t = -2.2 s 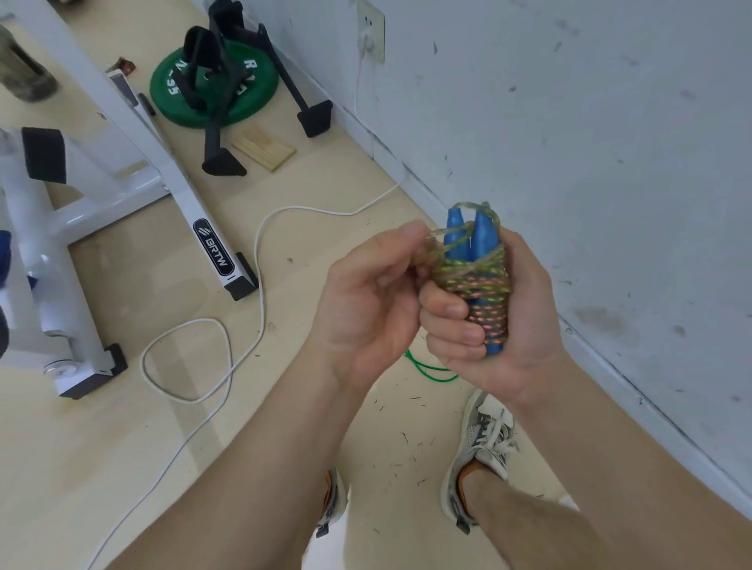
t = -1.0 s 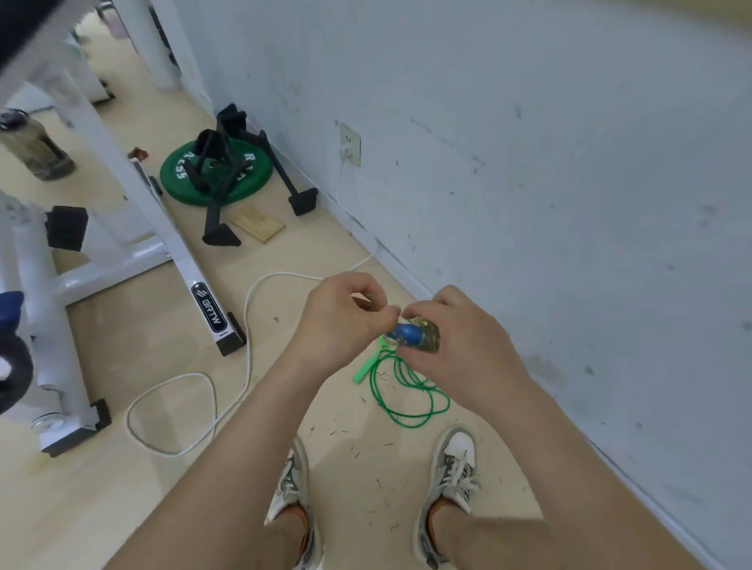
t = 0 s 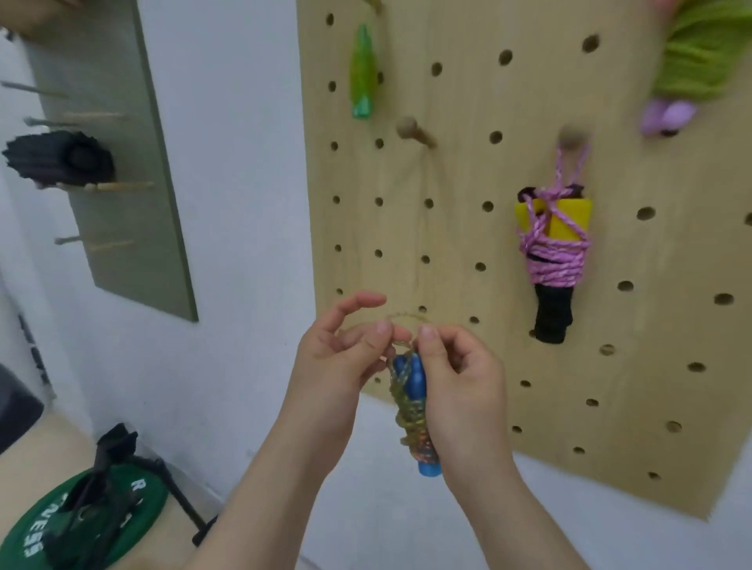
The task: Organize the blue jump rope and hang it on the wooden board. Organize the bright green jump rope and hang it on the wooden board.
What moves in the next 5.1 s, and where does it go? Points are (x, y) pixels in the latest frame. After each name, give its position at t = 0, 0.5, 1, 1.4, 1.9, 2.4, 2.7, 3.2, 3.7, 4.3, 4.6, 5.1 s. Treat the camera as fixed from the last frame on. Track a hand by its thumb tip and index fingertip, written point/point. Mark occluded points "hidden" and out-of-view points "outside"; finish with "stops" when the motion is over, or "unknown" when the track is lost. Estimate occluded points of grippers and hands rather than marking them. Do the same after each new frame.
blue-handled jump rope: (415, 411) (398, 149) (403, 211) (414, 209) (411, 212) (412, 205) (418, 203) (418, 203) hidden hidden hidden hidden
left hand: (395, 326)/(390, 298) (384, 11)/outside (376, 121)/(400, 111) (397, 121)/(411, 120) (415, 126)/(413, 115) (409, 125)/(414, 119) (398, 107)/(400, 105) (322, 435)/(354, 422) outside outside outside outside
right hand: (424, 322)/(407, 348) (405, 37)/(382, 42) (414, 139)/(399, 140) (428, 140)/(412, 139) (432, 172)/(436, 165) (430, 163)/(430, 156) (436, 175)/(430, 162) (374, 410)/(363, 412) outside outside outside outside

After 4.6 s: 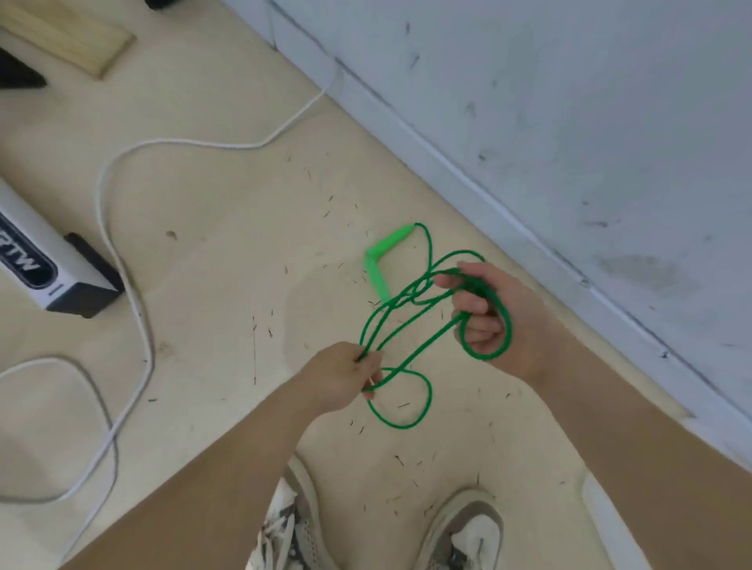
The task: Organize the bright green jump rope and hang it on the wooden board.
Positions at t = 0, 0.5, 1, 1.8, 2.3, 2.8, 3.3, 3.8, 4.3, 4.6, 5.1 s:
bright green jump rope: (423, 308) (495, 301) hidden hidden (457, 423) (490, 437) hidden outside (639, 556) (627, 479) (492, 523)
left hand: (380, 353)/(381, 379) (438, 315)/(460, 381) unknown
right hand: (450, 271)/(436, 286) (639, 207)/(573, 222) (677, 482)/(636, 557) (603, 458)/(612, 175) (702, 268)/outside outside/(673, 186) outside unknown

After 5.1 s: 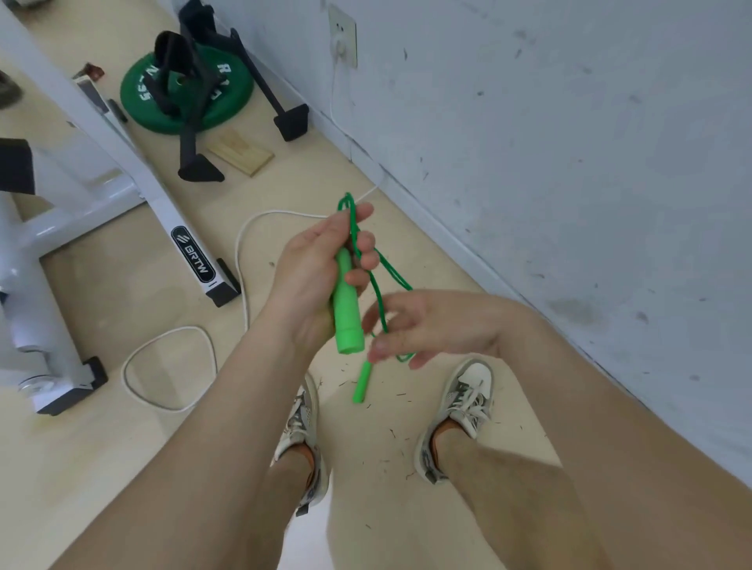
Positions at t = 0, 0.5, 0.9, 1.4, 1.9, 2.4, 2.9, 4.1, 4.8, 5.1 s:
bright green jump rope: (356, 288) (410, 340) (338, 278) (412, 342) (375, 306) (384, 288) (393, 270) (404, 282) (417, 282) (411, 329)
left hand: (346, 213)/(372, 211) (444, 320)/(447, 354) (276, 193)/(286, 203) (462, 313)/(451, 334) (346, 222)/(369, 255) (366, 221)/(372, 245) (343, 174)/(368, 234) (395, 264)/(399, 281) (407, 291)/(396, 297) (406, 316)/(407, 307)
right hand: (370, 343)/(367, 337) (517, 181)/(498, 181) (367, 375)/(369, 393) (451, 216)/(451, 225) (358, 310)/(346, 319) (362, 316)/(372, 311) (376, 289)/(374, 299) (398, 310)/(403, 330) (409, 307)/(446, 309) (417, 356)/(439, 352)

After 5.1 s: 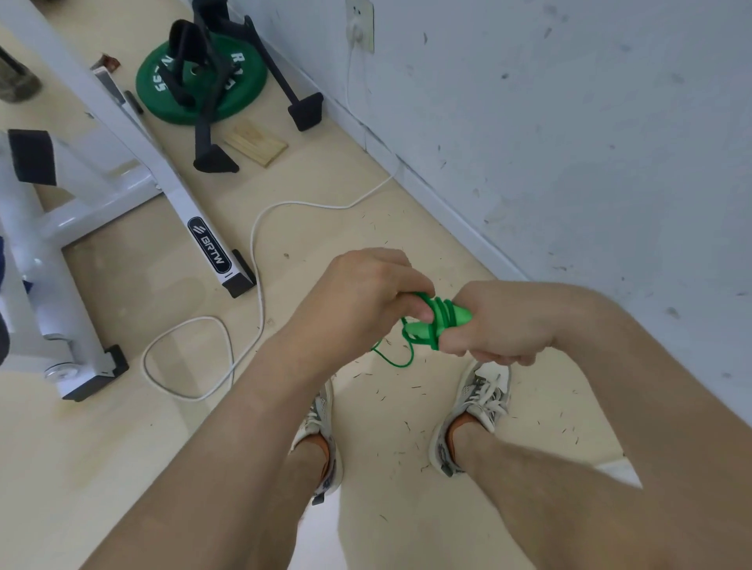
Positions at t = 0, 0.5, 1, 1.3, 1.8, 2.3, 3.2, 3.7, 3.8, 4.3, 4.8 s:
bright green jump rope: (435, 322) (419, 288) (463, 227) (448, 278) (419, 330) (426, 247) (415, 321) (413, 354) (417, 344) (437, 242) (440, 279)
left hand: (430, 308)/(430, 299) (430, 252)/(436, 262) (431, 271)/(420, 289) (444, 282)/(426, 290) (427, 286)/(430, 301) (423, 281)/(423, 294) (429, 293)/(436, 289) (438, 313)/(423, 315) (440, 298)/(423, 308) (425, 276)/(431, 308) (444, 293)/(433, 296)
right hand: (441, 349)/(464, 346) (418, 345)/(435, 347) (460, 266)/(476, 261) (458, 308)/(472, 299) (444, 347)/(466, 340) (424, 283)/(451, 238) (445, 331)/(444, 320) (453, 376)/(451, 367) (453, 373)/(450, 362) (439, 287)/(434, 268) (448, 305)/(453, 279)

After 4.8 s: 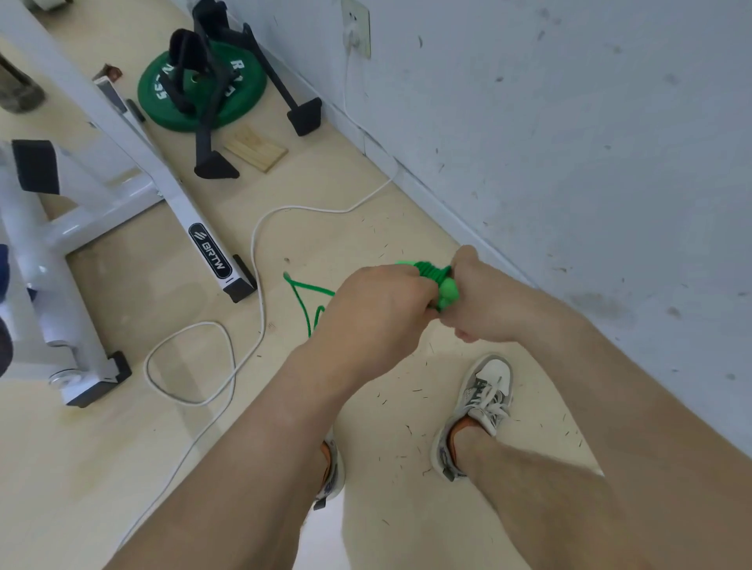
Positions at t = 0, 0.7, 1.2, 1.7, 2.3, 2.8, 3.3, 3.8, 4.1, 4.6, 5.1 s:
bright green jump rope: (436, 283) (414, 320) (415, 289) (434, 244) (416, 322) (412, 322) (437, 257) (428, 301) (438, 307) (462, 234) (454, 279)
left hand: (439, 297)/(429, 301) (429, 280)/(432, 280) (415, 237)/(419, 261) (436, 277)/(438, 311) (432, 279)/(407, 289) (420, 253)/(417, 288) (442, 310)/(427, 327) (422, 272)/(407, 285) (415, 277)/(427, 286) (433, 268)/(439, 297) (443, 307)/(415, 317)
right hand: (445, 309)/(449, 283) (419, 268)/(440, 298) (426, 224)/(444, 263) (486, 222)/(494, 248) (430, 252)/(456, 288) (405, 222)/(413, 295) (494, 207)/(499, 254) (439, 224)/(477, 269) (436, 229)/(484, 264) (499, 217)/(521, 238) (482, 215)/(499, 262)

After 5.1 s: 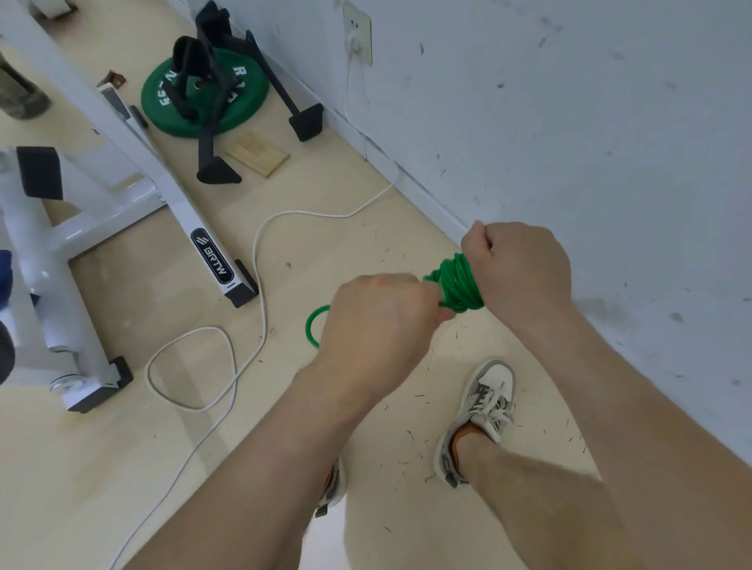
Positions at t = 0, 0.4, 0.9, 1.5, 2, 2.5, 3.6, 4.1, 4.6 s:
bright green jump rope: (456, 286) (444, 307) (430, 294) (409, 296) (425, 307) (450, 315) (483, 300) (496, 295) (484, 308)
left hand: (445, 313)/(417, 324) (411, 286)/(430, 280) (405, 260)/(424, 270) (392, 241)/(401, 248) (392, 261)/(411, 267) (410, 300)/(415, 312) (454, 318)/(463, 316) (462, 299)/(461, 279) (448, 299)/(452, 305)
right hand: (484, 221)/(501, 268) (448, 240)/(490, 263) (431, 227)/(428, 243) (397, 231)/(412, 279) (391, 253)/(423, 289) (412, 289)/(426, 300) (460, 255)/(451, 264) (469, 254)/(461, 261) (442, 288)/(453, 293)

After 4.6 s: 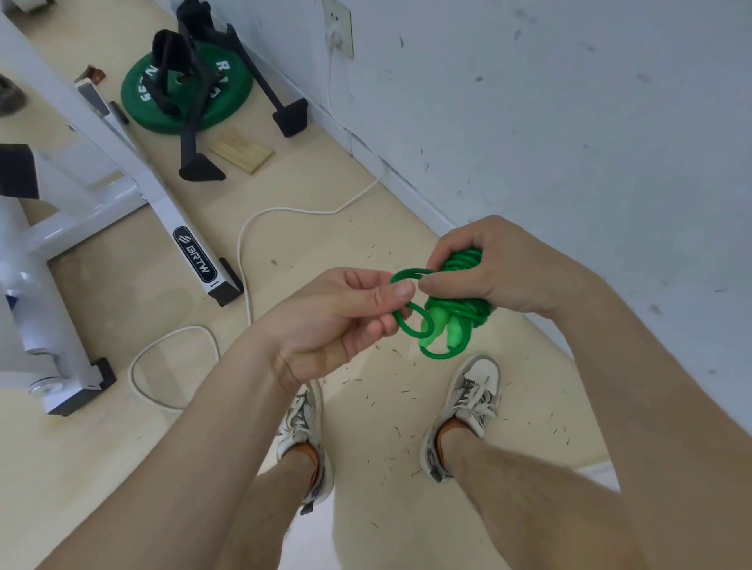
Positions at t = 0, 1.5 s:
bright green jump rope: (452, 303) (432, 264)
left hand: (414, 294)/(419, 301) (398, 259)/(419, 249)
right hand: (413, 283)/(424, 288) (413, 222)/(423, 243)

